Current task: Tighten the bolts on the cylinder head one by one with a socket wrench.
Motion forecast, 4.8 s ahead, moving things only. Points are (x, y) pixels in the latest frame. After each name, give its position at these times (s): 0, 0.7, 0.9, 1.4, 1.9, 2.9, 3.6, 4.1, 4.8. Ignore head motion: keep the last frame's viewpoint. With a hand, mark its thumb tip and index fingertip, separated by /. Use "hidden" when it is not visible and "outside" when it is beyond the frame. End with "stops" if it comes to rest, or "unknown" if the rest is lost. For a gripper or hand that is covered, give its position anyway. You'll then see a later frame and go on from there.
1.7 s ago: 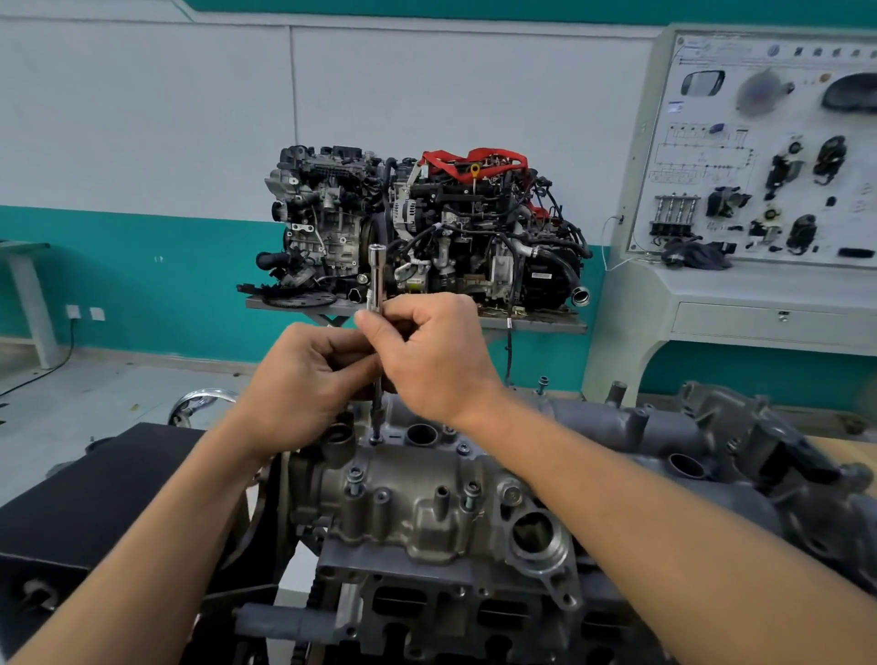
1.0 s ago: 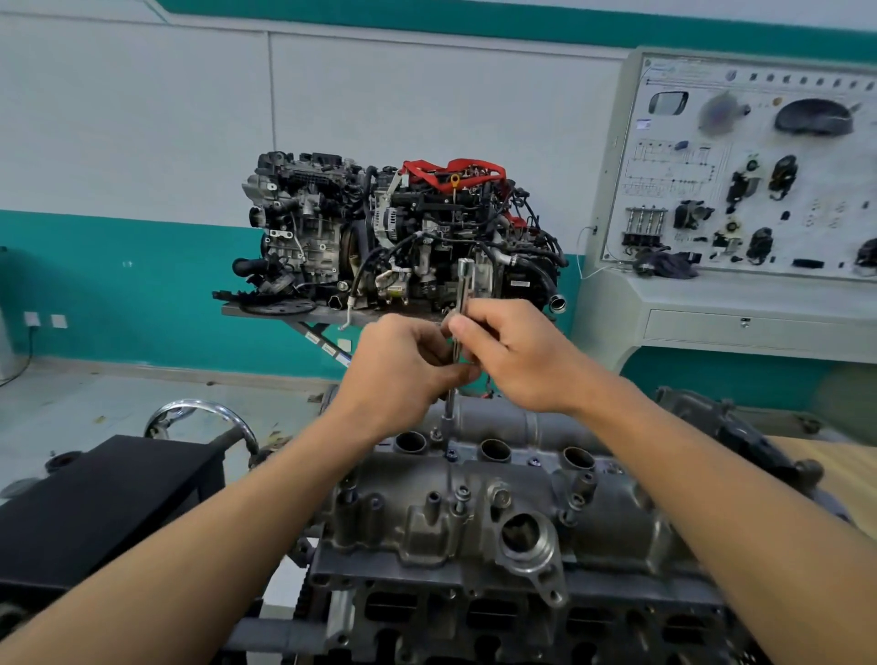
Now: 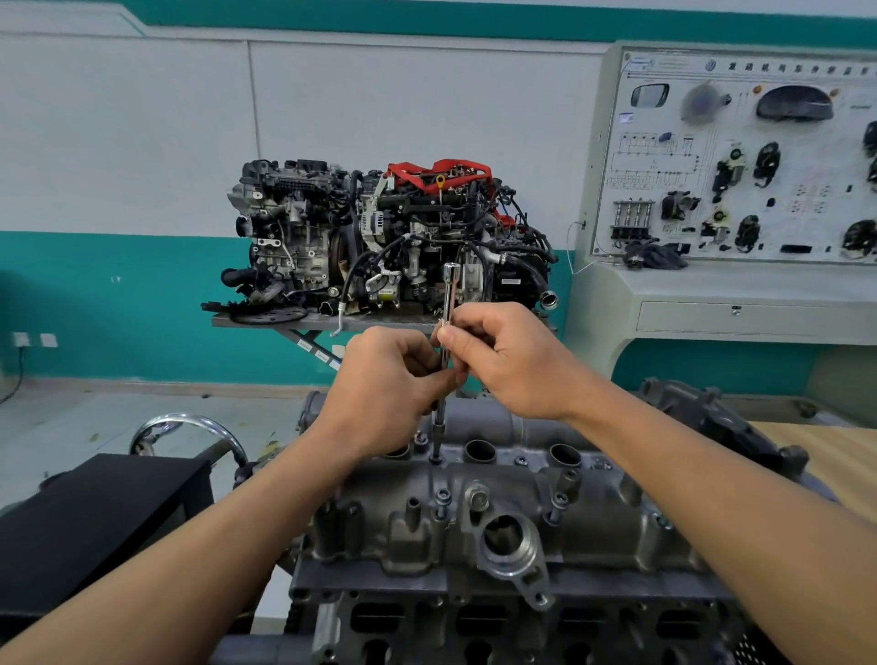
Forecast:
chrome socket extension bar: (444, 343) (464, 317) (660, 259) outside outside outside outside outside outside
silver bit socket: (437, 436) (452, 417) (637, 400) outside outside hidden hidden hidden hidden
left hand: (464, 369)/(442, 382) (478, 349)/(482, 353) (670, 293)/(677, 311) outside outside outside outside outside outside
right hand: (440, 330)/(456, 360) (457, 300)/(479, 340) (652, 227)/(664, 277) outside outside unknown

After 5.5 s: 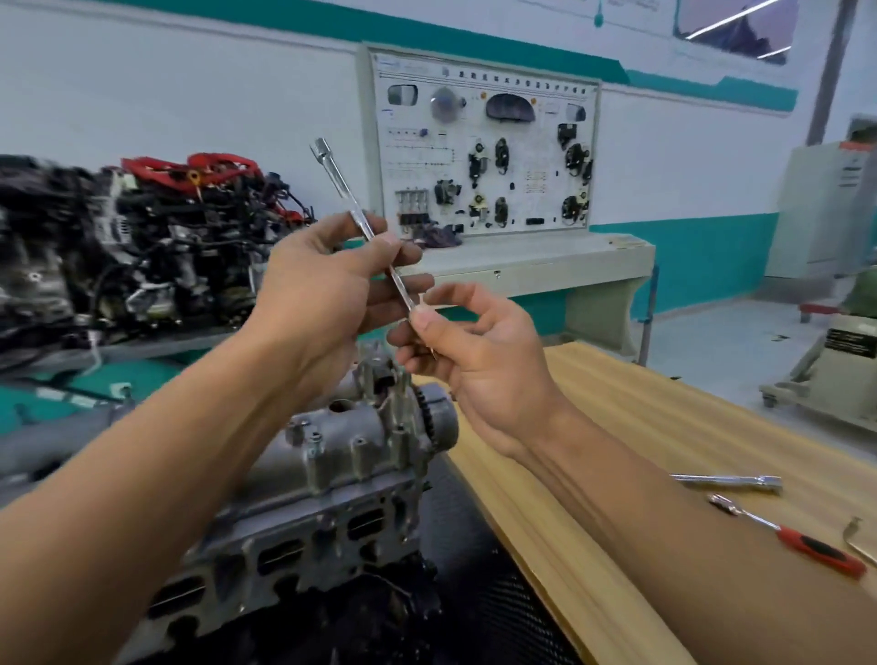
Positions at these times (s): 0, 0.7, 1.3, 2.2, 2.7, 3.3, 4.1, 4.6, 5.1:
chrome socket extension bar: (364, 226) (319, 305) (308, 318) (307, 319) (299, 320) (304, 319) (303, 321) (298, 323) (311, 324)
bit socket with dark tip: (422, 329) (307, 409) (300, 416) (298, 417) (292, 419) (296, 419) stops
left hand: (393, 237)/(392, 229) (338, 326)/(344, 306) (326, 335)/(332, 320) (325, 343)/(314, 350) (324, 344)/(311, 344) (313, 336)/(318, 345) (336, 349)/(326, 362) (307, 351)/(326, 351) (326, 355)/(323, 347)
right hand: (411, 319)/(422, 305) (316, 282)/(294, 293) (300, 286)/(283, 304) (268, 294)/(316, 318) (277, 285)/(298, 303) (295, 284)/(288, 294) (281, 297)/(298, 309) (294, 284)/(285, 295) (283, 285)/(300, 291)

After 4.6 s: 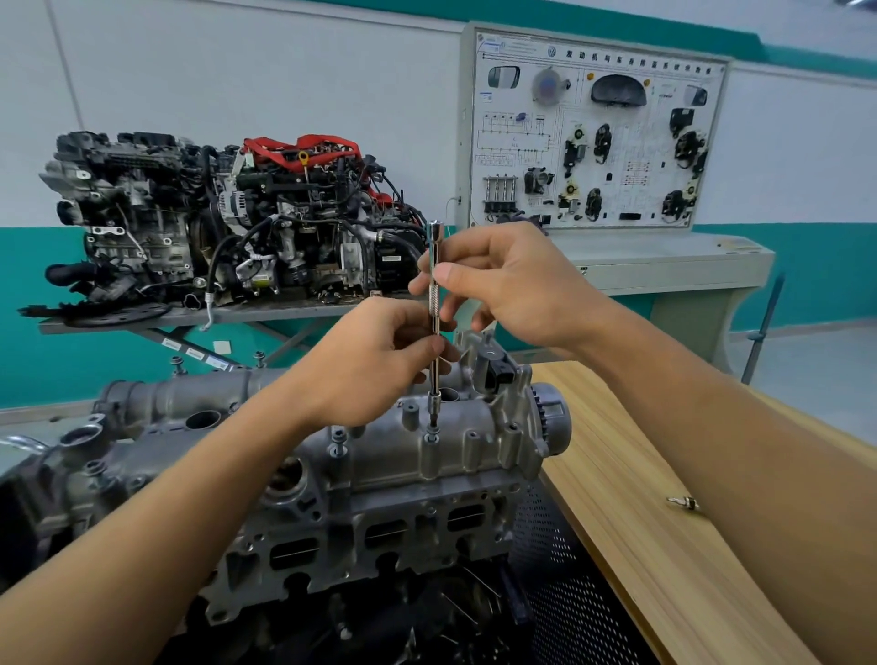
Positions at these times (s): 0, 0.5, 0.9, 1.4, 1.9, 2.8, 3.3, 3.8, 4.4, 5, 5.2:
left hand: (439, 340)/(457, 342) (457, 345)/(457, 337) (477, 354)/(456, 342) (463, 348)/(471, 340) (439, 346)/(459, 341) (459, 352)/(441, 351) (465, 355)/(451, 354) (460, 355)/(457, 361) (468, 360)/(458, 356) (449, 354)/(455, 361) (466, 367)/(444, 379)
right hand: (437, 270)/(425, 281) (427, 270)/(440, 277) (431, 271)/(443, 277) (437, 283)/(437, 299) (439, 284)/(428, 293) (425, 289)/(437, 285) (420, 298)/(444, 316) (420, 305)/(447, 324) (418, 306)/(443, 327) (425, 306)/(452, 344) (418, 303)/(450, 346)

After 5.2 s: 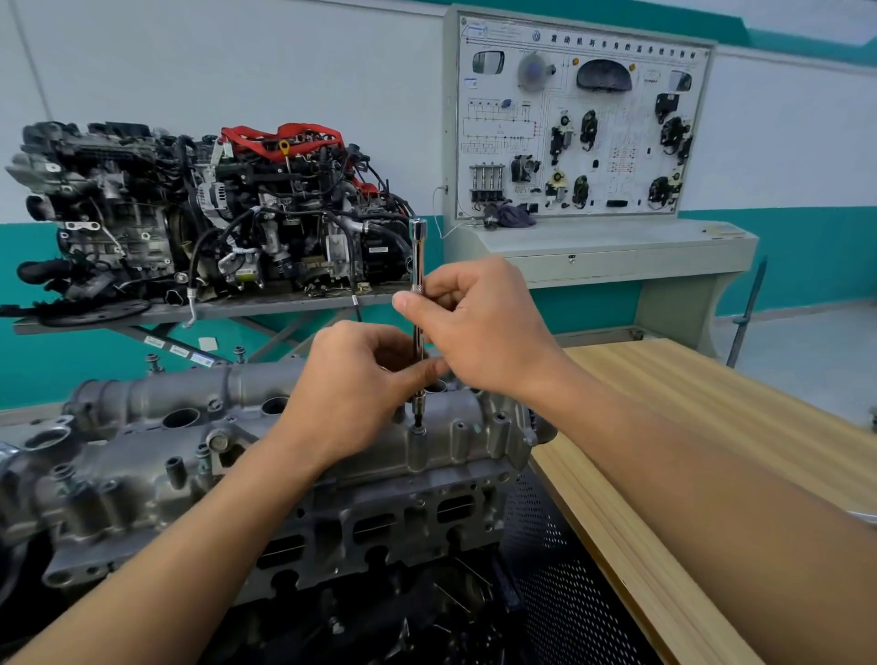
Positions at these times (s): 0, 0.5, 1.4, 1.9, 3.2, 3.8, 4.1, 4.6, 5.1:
chrome socket extension bar: (418, 308) (425, 276) (311, 295) (314, 298) stops
bit socket with dark tip: (418, 409) (417, 385) (312, 411) stops
left hand: (450, 357)/(429, 370) (442, 335)/(445, 342) (346, 362)/(319, 375) (339, 354)/(323, 324) (332, 348)/(319, 349) (325, 342)/(311, 345) (311, 330)/(335, 334) (311, 330)/(331, 336) (317, 338)/(318, 342)
right hand: (400, 292)/(433, 336) (405, 253)/(438, 305) (290, 265)/(324, 307) (285, 281)/(325, 303) (278, 279)/(323, 294) (274, 289)/(320, 304) (298, 280)/(304, 308) (291, 274)/(286, 289) (277, 281)/(298, 292)

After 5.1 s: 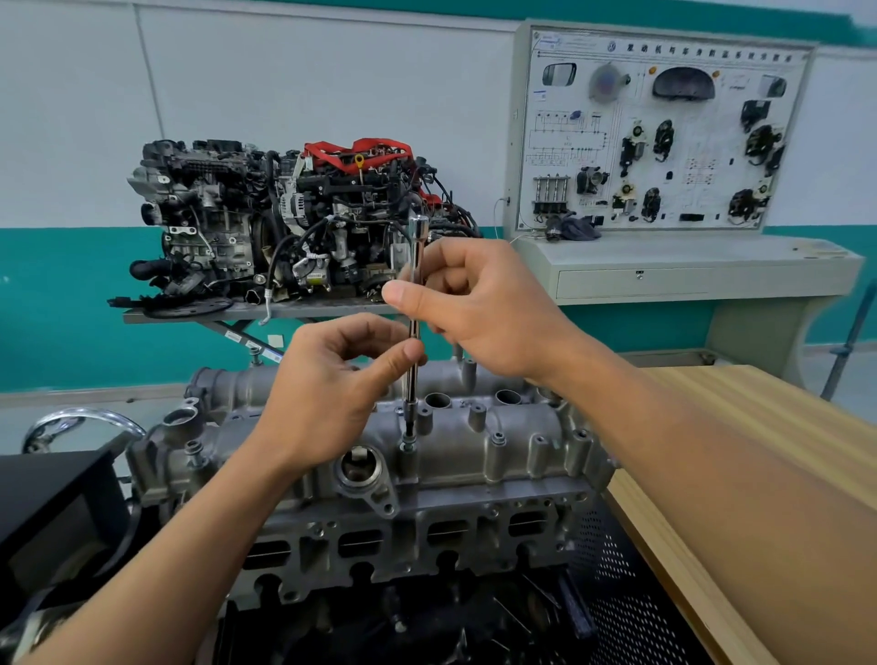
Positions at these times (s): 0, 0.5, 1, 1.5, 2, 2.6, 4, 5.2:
left hand: (417, 342)/(415, 346) (424, 339)/(415, 346) (431, 344)/(414, 345) (433, 342)/(432, 349) (425, 341)/(438, 352) (425, 340)/(432, 339) (418, 343)/(411, 346) (410, 348)/(414, 347)
right hand: (388, 287)/(405, 298) (386, 284)/(425, 299) (388, 279)/(429, 294) (391, 284)/(424, 299) (394, 283)/(418, 316) (390, 287)/(413, 310) (379, 290)/(413, 306) (390, 292)/(403, 325)

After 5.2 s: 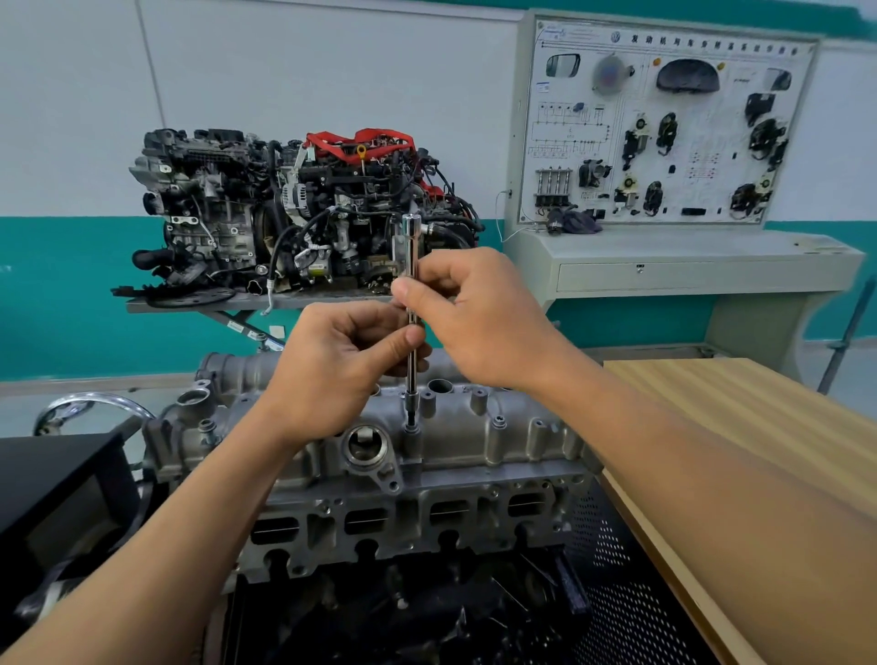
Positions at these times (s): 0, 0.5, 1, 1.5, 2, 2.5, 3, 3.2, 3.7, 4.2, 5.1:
chrome socket extension bar: (411, 306) (424, 308) (352, 270) (296, 279) (311, 294) (301, 291) (306, 294) (307, 295) (312, 298) (300, 298) (308, 299)
bit socket with dark tip: (411, 409) (413, 411) (338, 383) (301, 397) (307, 411) stops
left hand: (416, 332)/(419, 332) (431, 394)/(431, 397) (362, 361)/(355, 363) (314, 363)/(321, 353) (319, 371)/(332, 367) (315, 370)/(315, 374) (319, 374)/(313, 374) (312, 368)/(330, 366) (320, 372)/(330, 351) (315, 368)/(333, 353) (317, 361)/(327, 360)
right hand: (397, 278)/(409, 311) (411, 278)/(420, 313) (345, 239)/(337, 272) (279, 238)/(274, 264) (305, 281)/(280, 300) (283, 290)/(281, 311) (286, 309)/(284, 314) (308, 285)/(272, 300) (296, 313)/(301, 308) (291, 309)/(277, 318) (300, 304)/(287, 298)

